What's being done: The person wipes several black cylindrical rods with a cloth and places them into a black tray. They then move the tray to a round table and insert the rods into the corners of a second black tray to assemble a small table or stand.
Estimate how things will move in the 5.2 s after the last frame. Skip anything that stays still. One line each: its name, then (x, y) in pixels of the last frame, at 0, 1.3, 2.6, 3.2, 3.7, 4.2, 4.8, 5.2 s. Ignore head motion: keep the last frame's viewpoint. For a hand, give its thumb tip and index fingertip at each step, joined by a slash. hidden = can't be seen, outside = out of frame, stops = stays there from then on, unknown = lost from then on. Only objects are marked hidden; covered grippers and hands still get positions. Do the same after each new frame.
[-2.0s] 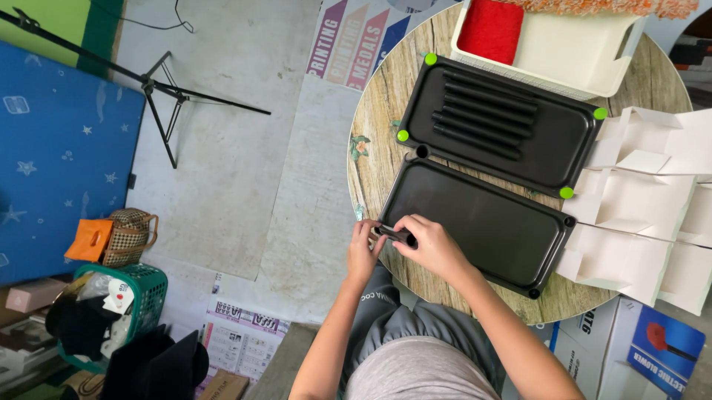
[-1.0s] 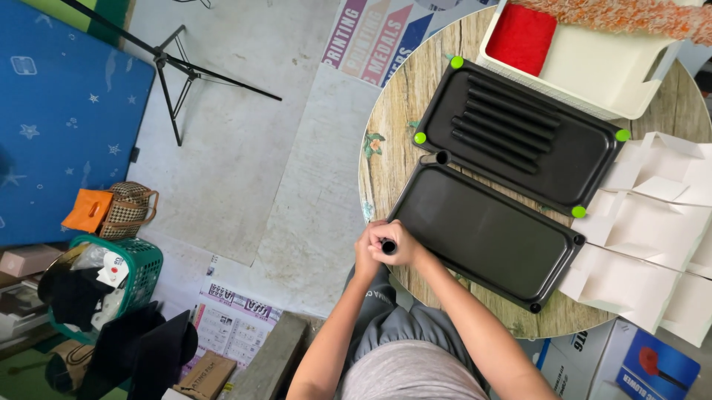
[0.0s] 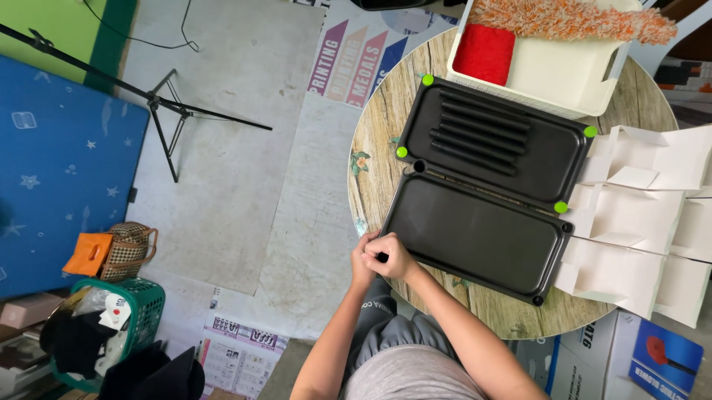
black cylindrical rod: (383, 256) (433, 232) stops
black cylindrical rod: (473, 158) (476, 158) (594, 137) (569, 156) (564, 152) (562, 164) (565, 163) (555, 168)
plain black tray: (477, 236) (484, 219) (410, 227) (403, 226) (408, 234) (414, 236) (419, 238) (421, 236)
left hand: (376, 245)/(378, 230) (464, 201)/(471, 184) (471, 206)/(465, 184) (468, 205)/(466, 188) (475, 210)/(468, 187) (475, 208)/(474, 192) (478, 207)/(477, 193) (479, 203)/(479, 189)
right hand: (365, 254)/(380, 257) (460, 189)/(465, 175) (512, 172)/(519, 165) (490, 172)/(496, 182) (486, 180)/(496, 185) (500, 175)/(506, 186) (499, 178)/(508, 189) (502, 172)/(512, 183)

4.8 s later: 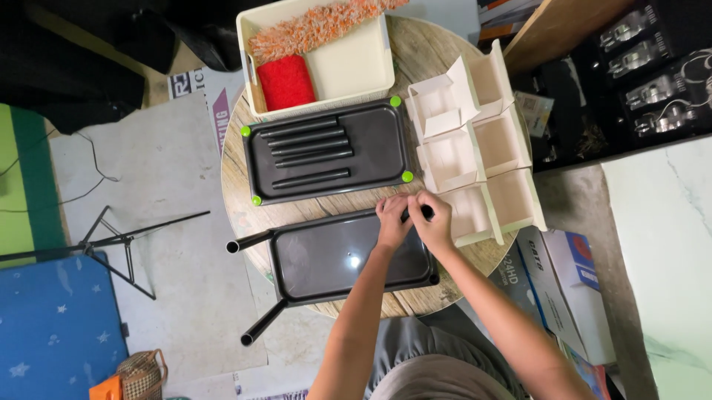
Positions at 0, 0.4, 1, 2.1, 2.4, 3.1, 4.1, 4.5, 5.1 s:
black cylindrical rod: (422, 212) (419, 211) (416, 209) (410, 205) (413, 210) (423, 212) (449, 229) stops
black cylindrical rod: (310, 179) (310, 179) (310, 179) (310, 179) (310, 179) (310, 179) (359, 226) (411, 244) (429, 257)
plain black tray: (353, 254) (350, 255) (348, 258) (349, 256) (351, 257) (346, 251) (342, 264) (342, 264) (344, 222)
left hand: (416, 214)/(413, 200) (414, 212)/(412, 198) (410, 213)/(409, 203) (414, 216)/(413, 205) (419, 217)/(418, 204) (410, 218)/(410, 197) (368, 217)/(359, 198) (410, 252)/(402, 227) (414, 249)/(413, 232)
right hand: (403, 203)/(413, 214) (408, 195)/(419, 206) (396, 208)/(411, 215) (402, 208)/(411, 217) (412, 199)/(425, 212) (411, 221)/(418, 212) (406, 264)/(401, 247) (405, 245)/(408, 231) (421, 253)/(424, 242)

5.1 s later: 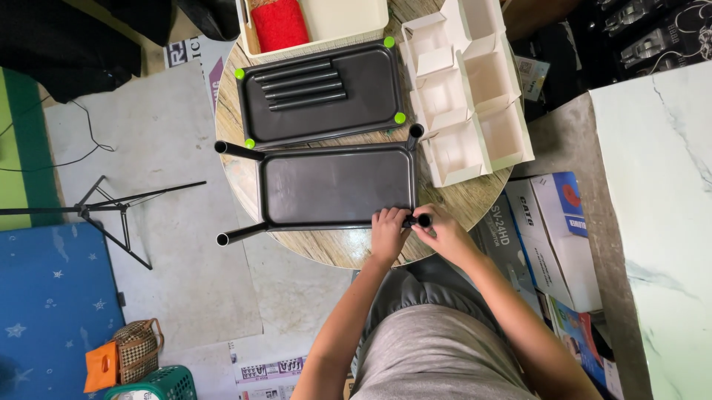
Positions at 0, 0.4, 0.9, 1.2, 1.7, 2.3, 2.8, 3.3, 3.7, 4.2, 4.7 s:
black cylindrical rod: (417, 221) (424, 229) (420, 231) (422, 233) (417, 249) (423, 256) (414, 258) (417, 260) (415, 266) (433, 276) (433, 276)
plain black tray: (337, 187) (337, 186) (336, 193) (336, 197) (335, 205) (343, 204) (338, 209) (340, 209) (339, 219) (364, 221) (364, 221)
left hand: (411, 229)/(409, 212) (409, 225)/(411, 212) (409, 224)/(410, 219) (410, 228)/(411, 222) (410, 241)/(413, 226) (415, 244)/(419, 231) (407, 247)/(409, 243) (410, 247)/(411, 242) (408, 255)/(408, 251) (362, 223)/(365, 217) (350, 166)/(356, 169)
right hand: (414, 227)/(417, 216) (405, 226)/(414, 224) (402, 221)/(414, 228) (401, 226)/(411, 233) (401, 241)/(414, 247) (404, 243)/(417, 252) (397, 249)/(409, 254) (400, 244)/(414, 253) (401, 255)/(411, 259) (431, 282)/(427, 248) (392, 193)/(390, 189)

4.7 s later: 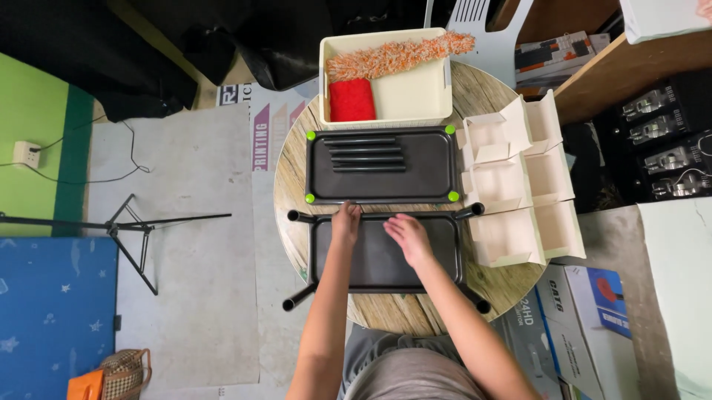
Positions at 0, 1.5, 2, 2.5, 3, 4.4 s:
black tray with green corner caps: (382, 166) (369, 161) (369, 151) (367, 132) (370, 117) (363, 103)
plain black tray: hidden hidden (376, 195) (376, 195) (380, 183) (425, 136)
left hand: (346, 199)/(351, 201) (350, 201)/(342, 199) (349, 196)/(349, 192) (343, 178)/(336, 170) (340, 166)/(340, 164) (328, 149)/(332, 146)
right hand: (398, 218)/(395, 214) (395, 197)/(395, 197) (398, 191)/(399, 190) (400, 179)/(398, 184) (398, 189)/(401, 189) (440, 159)/(441, 163)

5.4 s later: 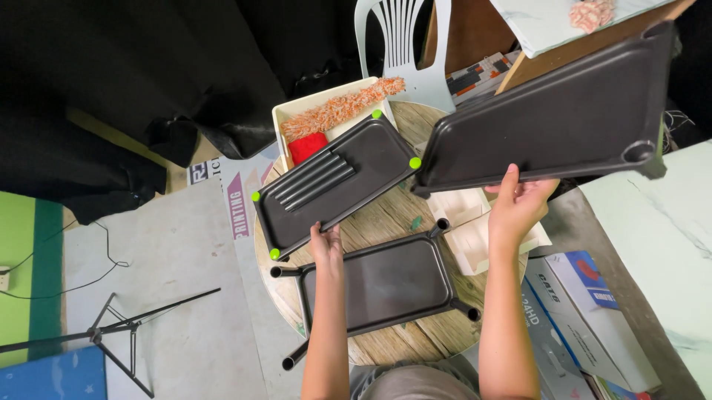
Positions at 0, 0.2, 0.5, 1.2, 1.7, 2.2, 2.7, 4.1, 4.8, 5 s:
black tray with green corner caps: (335, 183) (336, 186) (334, 204) (365, 195) (364, 198) (196, 269) stops
plain black tray: (545, 122) (551, 121) (560, 127) (464, 125) (440, 125) (443, 128) (374, 194) (348, 238) (344, 248) (353, 252)
left hand: (315, 222)/(319, 218) (316, 225)/(320, 220) (316, 238)/(319, 234) (346, 225)/(338, 218) (346, 223)/(348, 216) (334, 209)/(347, 203) (270, 236)/(266, 217) (257, 219)/(248, 214) (252, 212)/(256, 207) (266, 228)/(271, 212)
right hand: (513, 167)/(538, 158) (514, 168)/(540, 158) (512, 173)/(537, 165) (472, 166)/(473, 173) (457, 165)/(460, 171) (460, 166)/(462, 170) (415, 211)/(415, 212) (319, 267)/(325, 273) (268, 214)/(250, 205) (275, 213)/(255, 203)

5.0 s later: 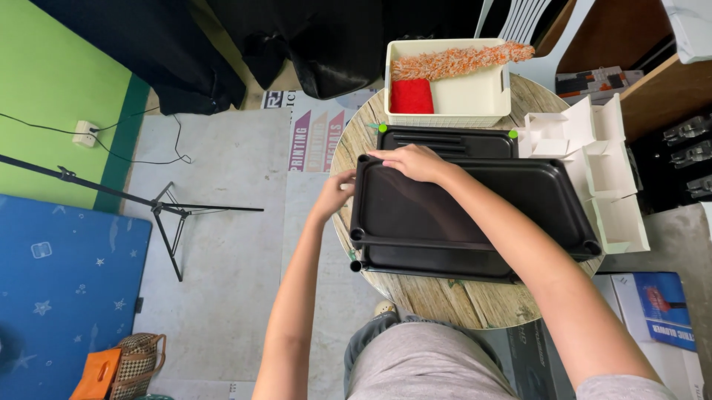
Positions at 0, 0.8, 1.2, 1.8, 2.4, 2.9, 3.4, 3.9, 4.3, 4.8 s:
plain black tray: (469, 206) (474, 222) (467, 227) (467, 221) (423, 224) (366, 255) (367, 260) stops
left hand: (353, 185)/(359, 172) (364, 191)/(362, 176) (360, 194)/(357, 178) (367, 180)/(363, 164) (383, 177)/(384, 163) (431, 200)/(456, 174) (440, 208)/(456, 193) (441, 203)/(460, 184) (438, 205)/(456, 187) (441, 206)/(456, 192)
right hand: (384, 164)/(367, 151) (386, 182)/(366, 168) (386, 186)/(365, 172) (388, 177)/(371, 161) (437, 150)/(428, 142) (452, 202)/(437, 175) (451, 214)/(440, 188) (457, 219)/(445, 197) stops

